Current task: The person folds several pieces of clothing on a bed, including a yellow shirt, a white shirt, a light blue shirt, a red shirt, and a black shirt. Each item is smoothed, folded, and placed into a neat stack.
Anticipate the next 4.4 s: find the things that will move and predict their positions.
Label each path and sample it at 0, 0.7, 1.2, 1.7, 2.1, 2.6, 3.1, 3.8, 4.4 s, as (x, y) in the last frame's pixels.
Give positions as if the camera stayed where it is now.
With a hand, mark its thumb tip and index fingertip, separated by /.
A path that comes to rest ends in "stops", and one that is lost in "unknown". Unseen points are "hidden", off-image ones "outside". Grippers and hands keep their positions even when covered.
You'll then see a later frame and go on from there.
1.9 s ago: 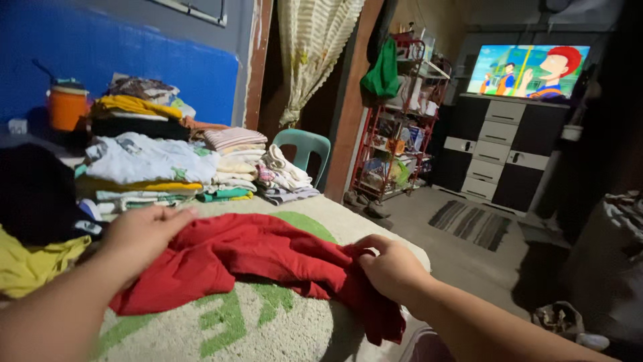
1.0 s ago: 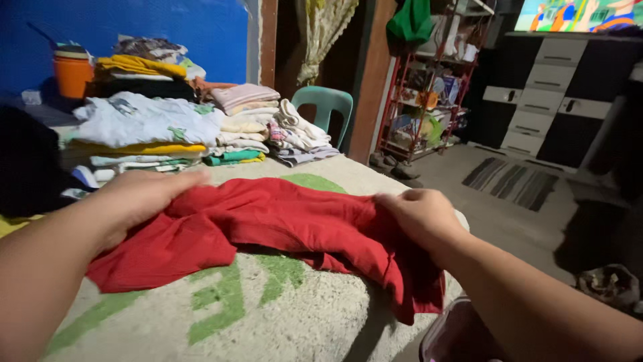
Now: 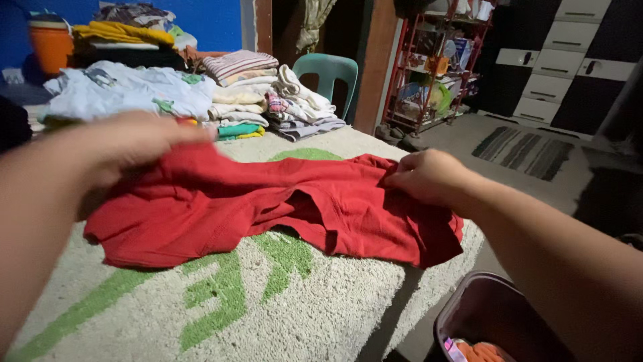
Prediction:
red shirt: (281, 196) (291, 168) (308, 181) (312, 203) (321, 193) (379, 157) (356, 57) (315, 212) (342, 215)
left hand: (207, 136)/(202, 151) (163, 80)/(161, 89) (205, 81)/(197, 103) (248, 174)/(239, 190) (216, 108)/(238, 122) outside outside (194, 176)/(177, 188) (238, 153)/(258, 161)
right hand: (387, 180)/(403, 182) (433, 111)/(440, 123) (491, 94)/(457, 103) (419, 180)/(433, 198) (472, 130)/(445, 146) (603, 49)/(558, 73) (573, 50)/(540, 72) (446, 171)/(455, 176) (460, 213)/(435, 232)

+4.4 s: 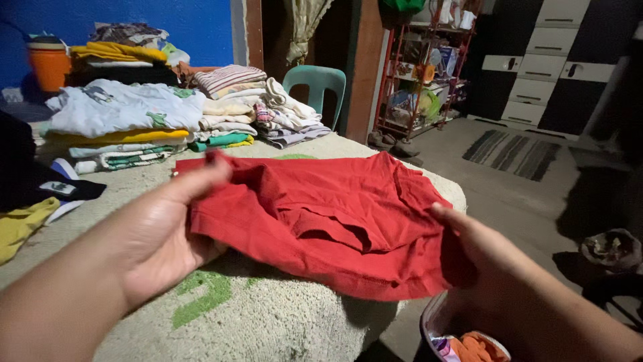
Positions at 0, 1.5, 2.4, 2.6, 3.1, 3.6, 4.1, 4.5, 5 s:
red shirt: (327, 216) (294, 239) (296, 213) (306, 201) (308, 200) (313, 194) (311, 182) (308, 196) (303, 229)
left hand: (223, 159)/(243, 167) (192, 136)/(171, 153) (182, 96)/(197, 106) (182, 88)/(197, 96) (188, 97)/(202, 108) (185, 97)/(196, 108) (172, 82)/(178, 83) (179, 117)/(170, 109) (192, 164)/(189, 156)
right hand: (437, 210)/(416, 229) (422, 161)/(425, 161) (423, 128)/(419, 142) (445, 122)/(436, 133) (442, 114)/(434, 126) (452, 95)/(427, 112) (457, 112)/(460, 112) (448, 129)/(438, 139) (409, 182)/(424, 180)

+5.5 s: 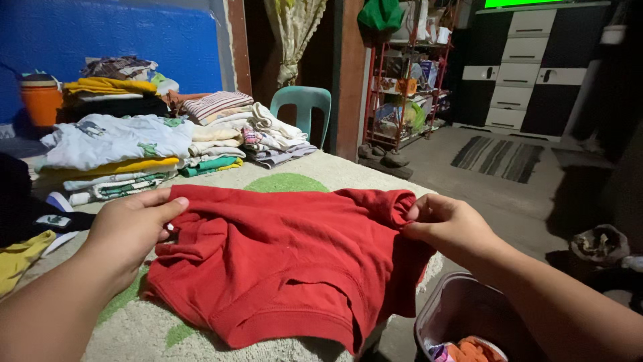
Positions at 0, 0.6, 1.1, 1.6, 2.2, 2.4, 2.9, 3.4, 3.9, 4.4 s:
red shirt: (291, 256) (296, 254) (304, 220) (250, 90) (281, 234) (293, 235) (298, 233) (281, 238) (279, 240) (303, 228)
left hand: (184, 203)/(189, 197) (179, 200)/(173, 190) (177, 150)/(177, 148) (81, 74)/(77, 76) (222, 201)/(222, 185) (283, 225)/(276, 192) (269, 225)/(260, 202) (183, 194)/(186, 183) (208, 192)/(213, 186) (287, 200)/(277, 201)
right hand: (404, 231)/(411, 224) (435, 205)/(425, 231) (430, 135)/(425, 146) (416, 107)/(413, 108) (411, 188)/(423, 195) (392, 200)/(400, 205) (451, 175)/(446, 171) (342, 187)/(339, 168) (344, 198)/(338, 186) (275, 231)/(280, 190)

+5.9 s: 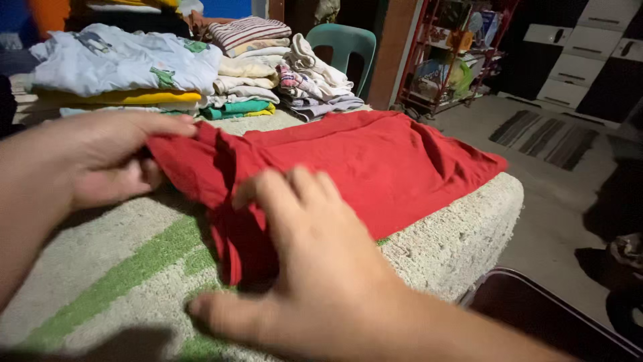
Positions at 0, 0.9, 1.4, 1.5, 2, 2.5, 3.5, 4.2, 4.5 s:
red shirt: (342, 176) (379, 165) (361, 150) (365, 172) (363, 228) (362, 225) (359, 196) (336, 185) (318, 183)
left hand: (192, 122)/(199, 124) (318, 123)/(294, 126) (261, 118)/(259, 120) (239, 139)/(236, 145) (396, 199)/(404, 189) (374, 231)/(373, 183) (295, 158)/(290, 133) (228, 160)/(224, 172) (172, 92)/(192, 99)
right hand: (216, 306)/(254, 204) (411, 191)/(401, 217) (421, 197)/(455, 217) (410, 228)/(453, 258) (425, 189)/(419, 192) (380, 204)/(389, 197) outside/(330, 231) (405, 226)/(383, 243) (406, 216)/(365, 217)

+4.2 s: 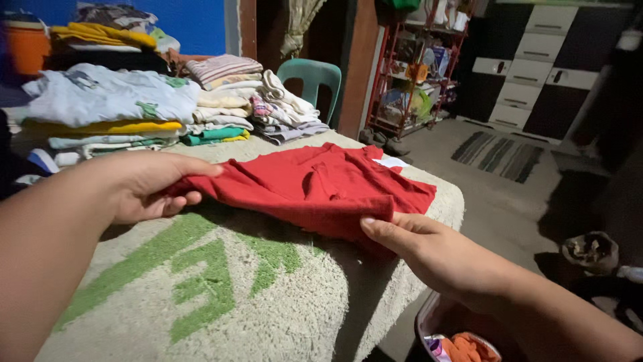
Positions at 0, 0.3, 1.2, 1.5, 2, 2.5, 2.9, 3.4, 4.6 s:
red shirt: (311, 191) (295, 188) (344, 199) (338, 196) (352, 206) (334, 199) (338, 207) (337, 204) (316, 172)
left hand: (215, 174)/(211, 185) (164, 116)/(182, 122) (280, 152)/(252, 156) (268, 155)/(256, 159) (365, 181)/(363, 171) (307, 149)/(309, 141) (347, 189)/(342, 173) (335, 175)/(333, 155) (305, 107)/(313, 107)
right hand: (370, 221)/(354, 239) (364, 205)/(335, 212) (440, 182)/(427, 207) (421, 180)/(415, 184) (358, 189)/(368, 150) (353, 197)/(369, 172) (356, 199)/(371, 173) (355, 198)/(371, 172) (375, 134)/(347, 149)

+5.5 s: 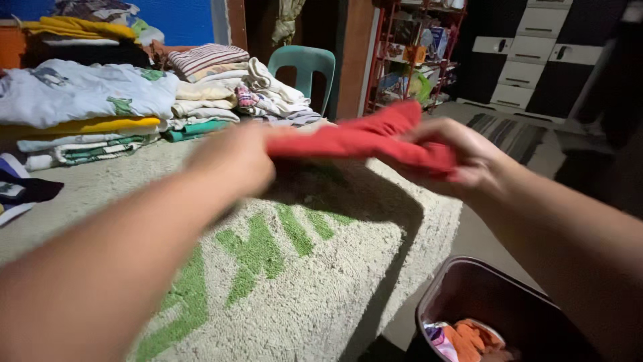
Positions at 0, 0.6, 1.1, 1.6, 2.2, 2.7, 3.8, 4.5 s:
red shirt: (352, 141) (318, 191) (319, 191) (321, 179) (387, 192) (351, 188) (351, 180) (365, 176)
left hand: (256, 164)/(294, 131) (286, 150)/(282, 141) (298, 176)/(265, 158) (295, 124)/(290, 124) (369, 159)/(364, 130) (340, 174)/(314, 160) (336, 169)/(310, 174) (356, 167)/(342, 165)
right hand: (401, 138)/(393, 140) (378, 133)/(389, 103) (350, 175)/(361, 147) (356, 158)/(346, 148) (388, 106)/(384, 97) (345, 154)/(348, 151) (339, 167)/(346, 149) (389, 183)/(385, 171)

